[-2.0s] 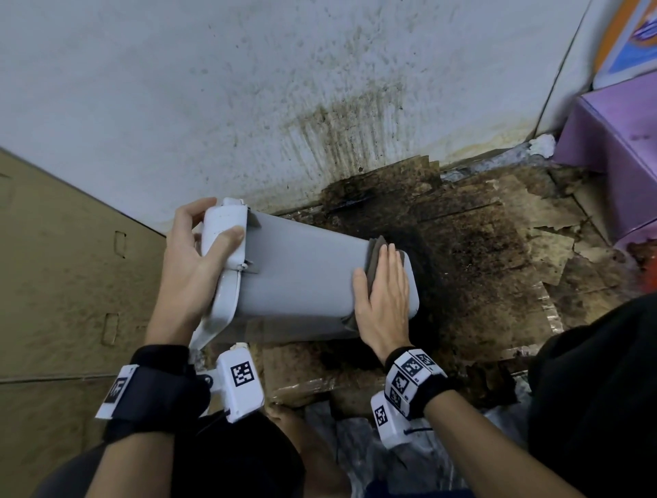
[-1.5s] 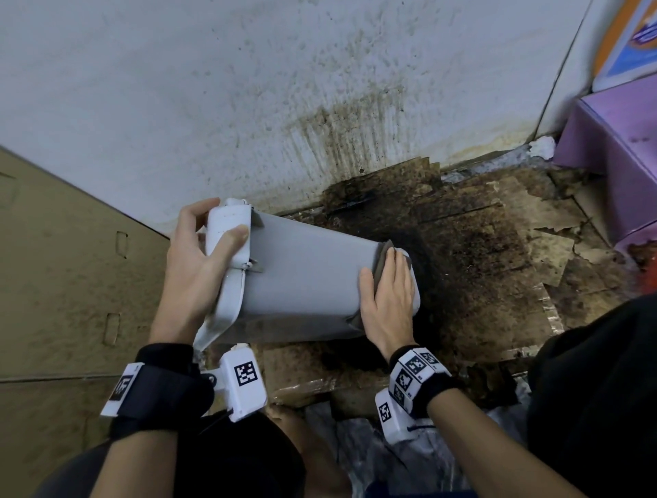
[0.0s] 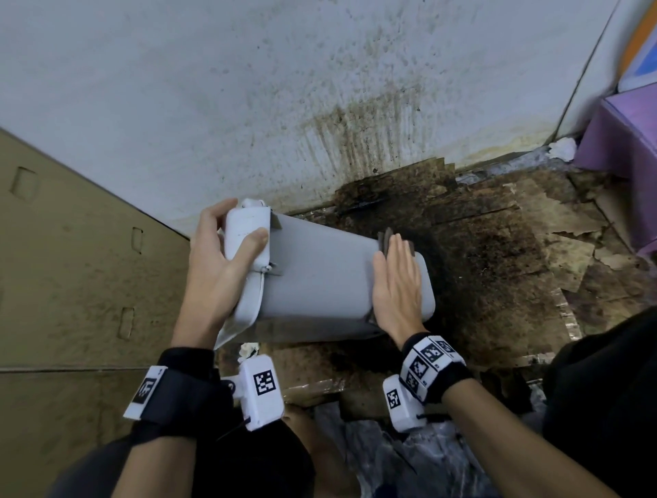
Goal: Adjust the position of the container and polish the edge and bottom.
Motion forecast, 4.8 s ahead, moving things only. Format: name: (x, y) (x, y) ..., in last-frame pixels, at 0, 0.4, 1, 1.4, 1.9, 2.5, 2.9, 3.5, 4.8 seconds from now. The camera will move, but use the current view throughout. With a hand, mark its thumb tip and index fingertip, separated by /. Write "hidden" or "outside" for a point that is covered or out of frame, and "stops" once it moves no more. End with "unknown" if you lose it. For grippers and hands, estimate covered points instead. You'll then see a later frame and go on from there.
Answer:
grey pedal bin with white lid: (318, 277) (315, 276) (317, 277) (306, 279) (301, 286) (284, 290) (285, 290) (283, 290) (376, 282)
folded dark grey cloth: (390, 272) (305, 262) (304, 265) (364, 274) (393, 261) (330, 239) (320, 245) (330, 239) (493, 266)
left hand: (258, 231)/(236, 201) (261, 233)/(238, 204) (267, 235)/(243, 203) (227, 208)/(249, 203) (253, 223)/(261, 189) (295, 225)/(301, 183) (289, 225)/(295, 185) (293, 226)/(294, 185) (289, 265)/(292, 287)
right hand: (379, 256)/(394, 236) (299, 268)/(311, 225) (296, 263)/(307, 222) (359, 261)/(371, 230) (400, 233)/(383, 227) (315, 198)/(331, 160) (309, 209)/(332, 164) (314, 193)/(336, 158) (507, 211)/(492, 210)

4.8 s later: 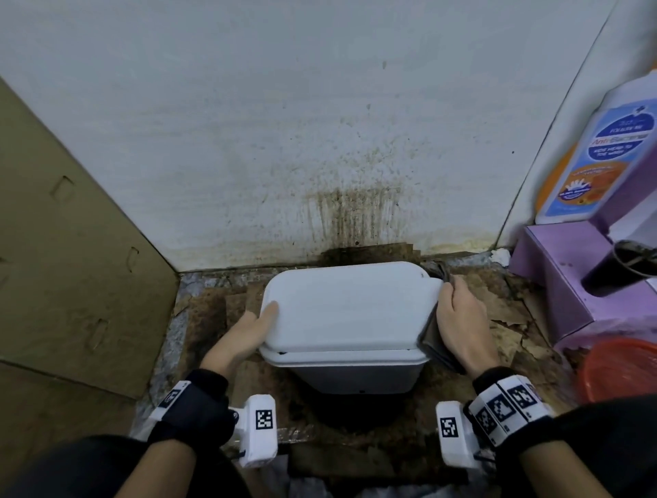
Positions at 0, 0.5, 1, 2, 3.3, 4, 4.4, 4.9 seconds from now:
grey pedal bin with white lid: (349, 323) (361, 330) (353, 336) (368, 326) (299, 335) stops
folded dark grey cloth: (437, 323) (433, 374) (451, 344) (415, 395) (340, 351) (304, 344) (305, 336) (308, 332)
left hand: (282, 297)/(275, 321) (300, 269)/(289, 301) (281, 288)/(261, 314) (336, 296)/(337, 297) (278, 331)/(268, 302) (269, 322)/(265, 296) (276, 323)/(269, 297) (276, 324)/(271, 296)
right hand: (448, 283)/(440, 282) (465, 329)/(465, 329) (466, 306)/(455, 311) (442, 344)/(431, 333) (350, 328)/(345, 312) (313, 334)/(306, 310) (305, 342)/(311, 312) (310, 337)/(314, 309)

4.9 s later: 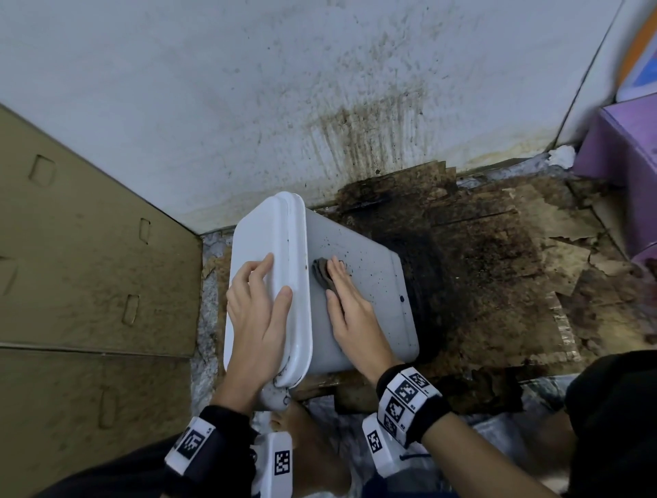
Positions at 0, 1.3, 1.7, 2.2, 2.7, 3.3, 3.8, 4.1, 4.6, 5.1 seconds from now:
folded dark grey cloth: (326, 287) (347, 329) (324, 293) (333, 308) (316, 310) (310, 317) (324, 321) (326, 347) (323, 322) (313, 297)
left hand: (283, 289)/(274, 256) (285, 287)/(277, 255) (283, 288)/(274, 256) (280, 288)/(280, 259) (280, 295)/(263, 255) (275, 297)/(255, 257) stops
right hand: (329, 293)/(330, 261) (354, 350)/(352, 309) (323, 300)/(331, 269) (336, 304)/(336, 271) (317, 306)/(319, 269) (308, 319)/(311, 280) (328, 319)/(332, 283) (327, 344)/(333, 306) (325, 323)/(328, 287) (312, 292)/(315, 257)

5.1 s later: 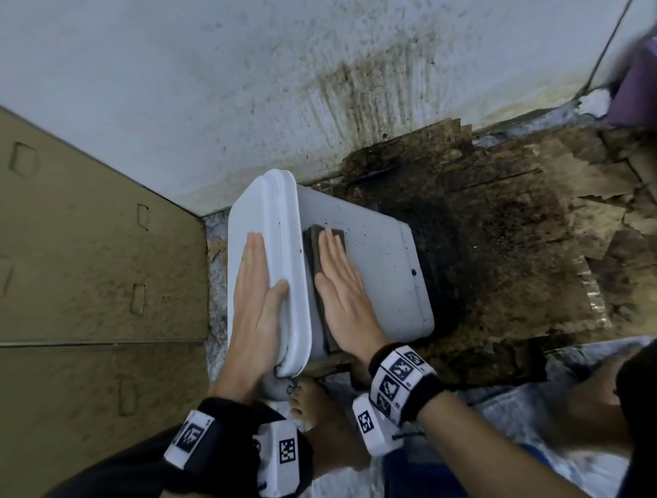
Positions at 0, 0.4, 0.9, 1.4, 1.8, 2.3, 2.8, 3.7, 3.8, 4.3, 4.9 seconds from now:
folded dark grey cloth: (322, 279) (354, 300) (392, 301) (402, 296) (388, 310) (378, 298) (327, 245) (371, 247) (345, 246) (315, 245) (345, 241)
left hand: (280, 279)/(255, 238) (281, 280)/(255, 239) (286, 280)/(260, 237) (294, 279)/(269, 234) (292, 279)/(267, 234) (292, 279)/(266, 234) (280, 283)/(255, 237) stops
right hand: (321, 275)/(321, 237) (353, 294)/(354, 259) (390, 288)/(404, 267) (407, 285)/(422, 277) (394, 292)/(414, 285) (376, 283)/(396, 268) (319, 232)/(328, 197) (369, 234)/(377, 211) (339, 231)/(346, 202) (311, 231)/(315, 196) (342, 230)/(345, 200)

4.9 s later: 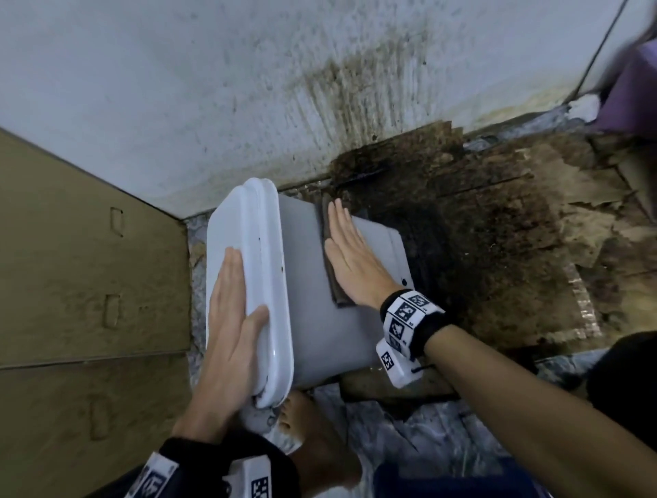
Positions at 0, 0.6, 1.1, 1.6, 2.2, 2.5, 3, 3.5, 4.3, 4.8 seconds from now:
grey pedal bin with white lid: (302, 290) (306, 289) (303, 291) (310, 289) (303, 289) (305, 290) (300, 293) (303, 297) (297, 305) (307, 303)
folded dark grey cloth: (335, 252) (334, 240) (371, 251) (383, 269) (388, 271) (339, 300) (364, 282) (363, 304) (311, 297) (332, 275)
left hand: (262, 301)/(234, 253) (266, 299)/(238, 247) (261, 302)/(235, 253) (275, 300)/(248, 250) (277, 299)/(252, 247) (275, 298)/(250, 249) (262, 303)/(238, 254) (277, 298)/(253, 247) (262, 297)/(253, 248) (287, 294)/(275, 240)
right hand: (331, 241)/(334, 208) (331, 227)/(340, 199) (375, 244)/(382, 227) (389, 255)/(401, 245) (394, 255)/(409, 252) (335, 287)/(353, 257) (357, 265)/(374, 240) (370, 280)/(372, 259) (305, 301)/(304, 256) (330, 265)/(329, 224)

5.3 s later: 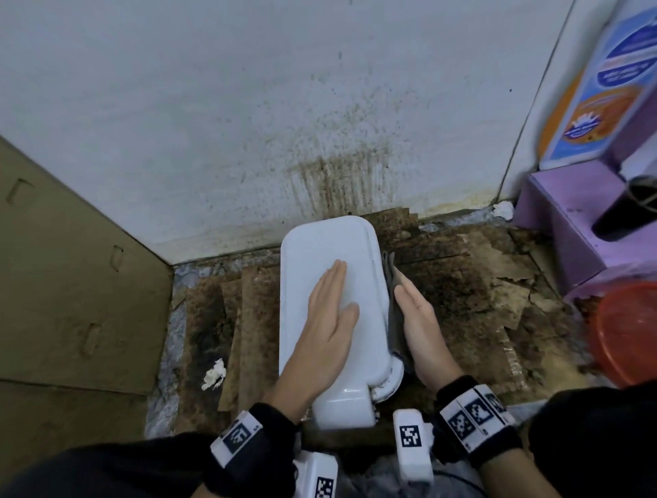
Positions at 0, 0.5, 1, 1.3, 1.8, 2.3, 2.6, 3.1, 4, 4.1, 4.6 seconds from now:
grey pedal bin with white lid: (337, 316) (337, 318) (344, 292) (345, 302) (339, 307) (347, 306) (342, 310) (283, 305) (277, 301) stops
folded dark grey cloth: (395, 310) (392, 304) (387, 319) (403, 280) (408, 241) (439, 310) (435, 330) (372, 315) (335, 300) (342, 302) (328, 295)
left hand: (350, 304)/(342, 264) (305, 299)/(299, 314) (312, 262)/(314, 264) (314, 277)/(318, 266) (299, 329)/(289, 345) (269, 279)/(265, 304) (270, 277)/(258, 289) (343, 260)/(321, 227) (239, 269)/(245, 234) (239, 267)/(240, 231) (238, 272)/(228, 233)
right hand: (396, 285)/(387, 267) (389, 283)/(392, 262) (397, 300)/(416, 278) (414, 264)/(431, 249) (407, 217)/(387, 215) (461, 276)/(457, 257) (448, 296)/(445, 279) (374, 275)/(360, 262) (333, 297)/(339, 269) (341, 296)/(346, 272) (324, 289)/(333, 266)

